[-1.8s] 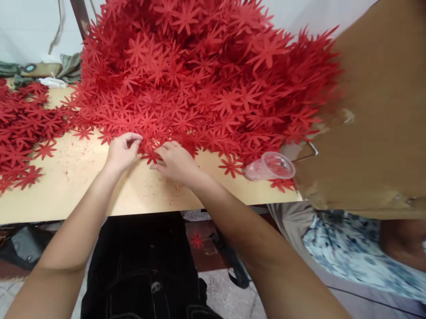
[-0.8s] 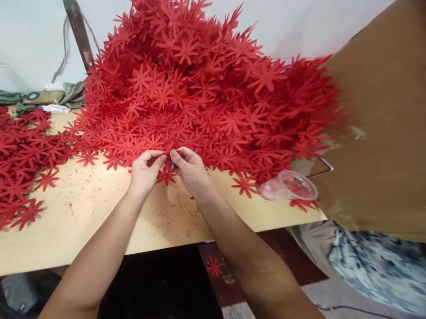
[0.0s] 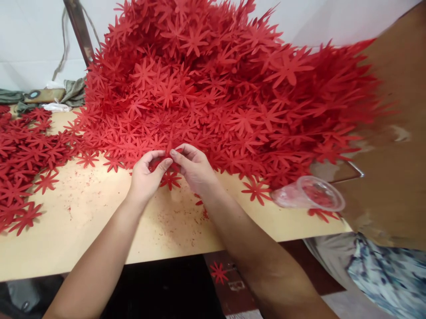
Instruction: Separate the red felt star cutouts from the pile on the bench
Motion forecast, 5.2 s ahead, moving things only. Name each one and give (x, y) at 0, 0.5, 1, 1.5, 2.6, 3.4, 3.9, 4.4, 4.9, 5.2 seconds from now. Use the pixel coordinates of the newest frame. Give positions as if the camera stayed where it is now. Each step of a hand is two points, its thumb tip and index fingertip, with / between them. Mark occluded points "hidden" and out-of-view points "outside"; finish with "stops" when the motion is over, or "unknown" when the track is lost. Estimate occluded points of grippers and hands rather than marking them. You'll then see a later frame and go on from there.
stack of red felt star cutouts: (167, 158) (168, 147) (176, 156) (165, 150) (173, 152) (169, 156) (162, 153) (181, 148) (167, 157) (175, 149)
left hand: (169, 157)/(166, 155) (141, 143)/(128, 134) (184, 167)/(181, 142) (162, 149)/(159, 156) (154, 150)/(142, 130) (174, 157)/(170, 144) (150, 142)/(147, 144) (161, 146)/(149, 149) (176, 154)/(165, 152) (156, 144)/(146, 150)
right hand: (169, 153)/(175, 158) (174, 141)/(180, 145) (177, 139)/(182, 147) (185, 144)/(174, 142) (179, 144)/(185, 160) (163, 157)/(160, 152) (169, 152)/(166, 149) (185, 140)/(190, 146) (163, 155)/(175, 163) (180, 150)/(179, 148)

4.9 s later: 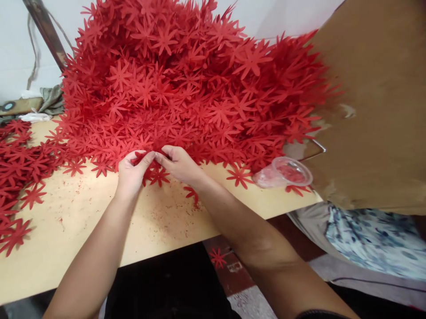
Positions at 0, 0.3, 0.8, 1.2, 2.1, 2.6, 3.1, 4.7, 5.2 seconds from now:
stack of red felt star cutouts: (152, 157) (160, 148) (148, 154) (151, 151) (151, 147) (147, 149) (146, 148) (129, 159) (140, 162)
left hand: (159, 153)/(149, 153) (140, 146)/(132, 153) (152, 150)/(146, 159) (154, 151)/(147, 150) (154, 152)/(148, 150) (149, 152)/(142, 154) (137, 146)/(130, 146) (127, 150)/(131, 150) (138, 155)/(140, 163)
right hand: (147, 156)/(160, 162) (164, 149)/(163, 147) (144, 156)/(142, 153) (152, 144)/(152, 148) (150, 142)/(166, 156) (147, 144)/(154, 157) (160, 134)/(174, 149) (236, 64)/(247, 61) unknown

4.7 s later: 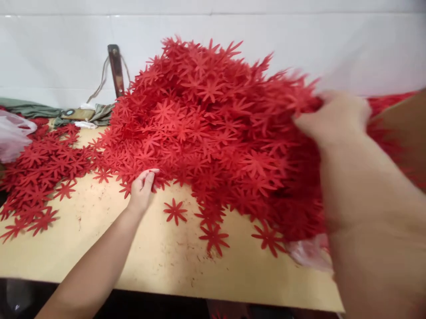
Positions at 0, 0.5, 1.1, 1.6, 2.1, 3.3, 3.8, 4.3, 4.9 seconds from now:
stack of red felt star cutouts: (156, 180) (164, 185) (168, 183) (166, 176) (167, 178) (180, 173) (167, 182) (160, 179) (164, 184)
small bunch of red felt stars: hidden hidden hidden hidden hidden (129, 169) (157, 182) (145, 176) (153, 180)
left hand: (156, 172)/(160, 171) (165, 178)/(164, 185) (166, 174)/(159, 190) (163, 174)/(162, 179) (164, 173)/(158, 177) (136, 163)/(128, 155) (170, 178)/(165, 177) (158, 171)/(151, 171) (166, 176)/(156, 185)

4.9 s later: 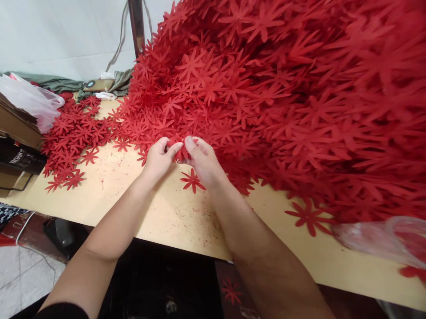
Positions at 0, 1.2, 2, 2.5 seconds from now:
stack of red felt star cutouts: (180, 149) (186, 152) (176, 148) (176, 158)
small bunch of red felt stars: (169, 146) (117, 135) (106, 112) hidden
left hand: (183, 141)/(172, 151) (114, 134)/(117, 128) (101, 111)/(105, 115) (176, 156)/(173, 163)
right hand: (183, 138)/(183, 146) (186, 148)/(186, 147) (174, 148)/(174, 142) (168, 152)/(170, 155)

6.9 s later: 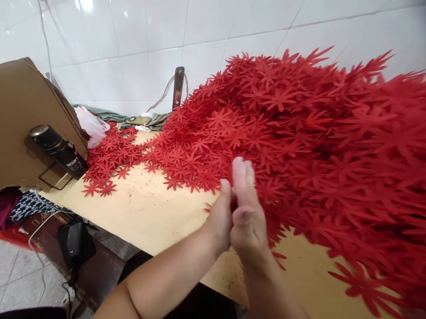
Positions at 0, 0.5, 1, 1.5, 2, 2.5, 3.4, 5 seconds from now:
stack of red felt star cutouts: (234, 202) (235, 204) (221, 195) (223, 192) (227, 195) (225, 192) (223, 194) (212, 200)
left hand: (223, 181)/(253, 170) (214, 178)/(250, 168) (210, 178)/(226, 168) (213, 171)/(228, 167) unknown
right hand: (249, 212)/(244, 163) (244, 200)/(248, 160) (228, 197)/(230, 165) (243, 195)/(225, 166) (259, 188)/(226, 164) (231, 187)/(228, 177) (227, 191)/(229, 192) unknown

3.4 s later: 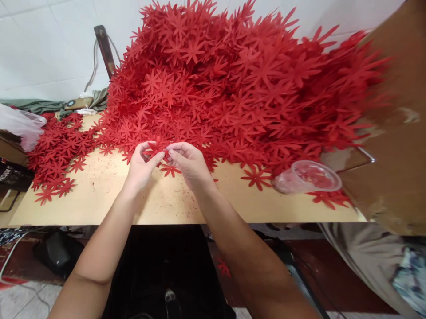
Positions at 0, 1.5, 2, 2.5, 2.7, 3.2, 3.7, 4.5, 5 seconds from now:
stack of red felt star cutouts: (164, 153) (161, 162) (158, 162) (161, 163) (160, 163) (158, 149) (156, 151) (167, 147) (156, 149)
left hand: (167, 151)/(154, 146) (163, 157)/(160, 153) (159, 164)/(155, 156) (164, 159)/(160, 161) (159, 156)/(158, 162) (156, 157)/(152, 155) (156, 152)/(149, 152) (117, 123)/(114, 116) (157, 146)/(155, 149)

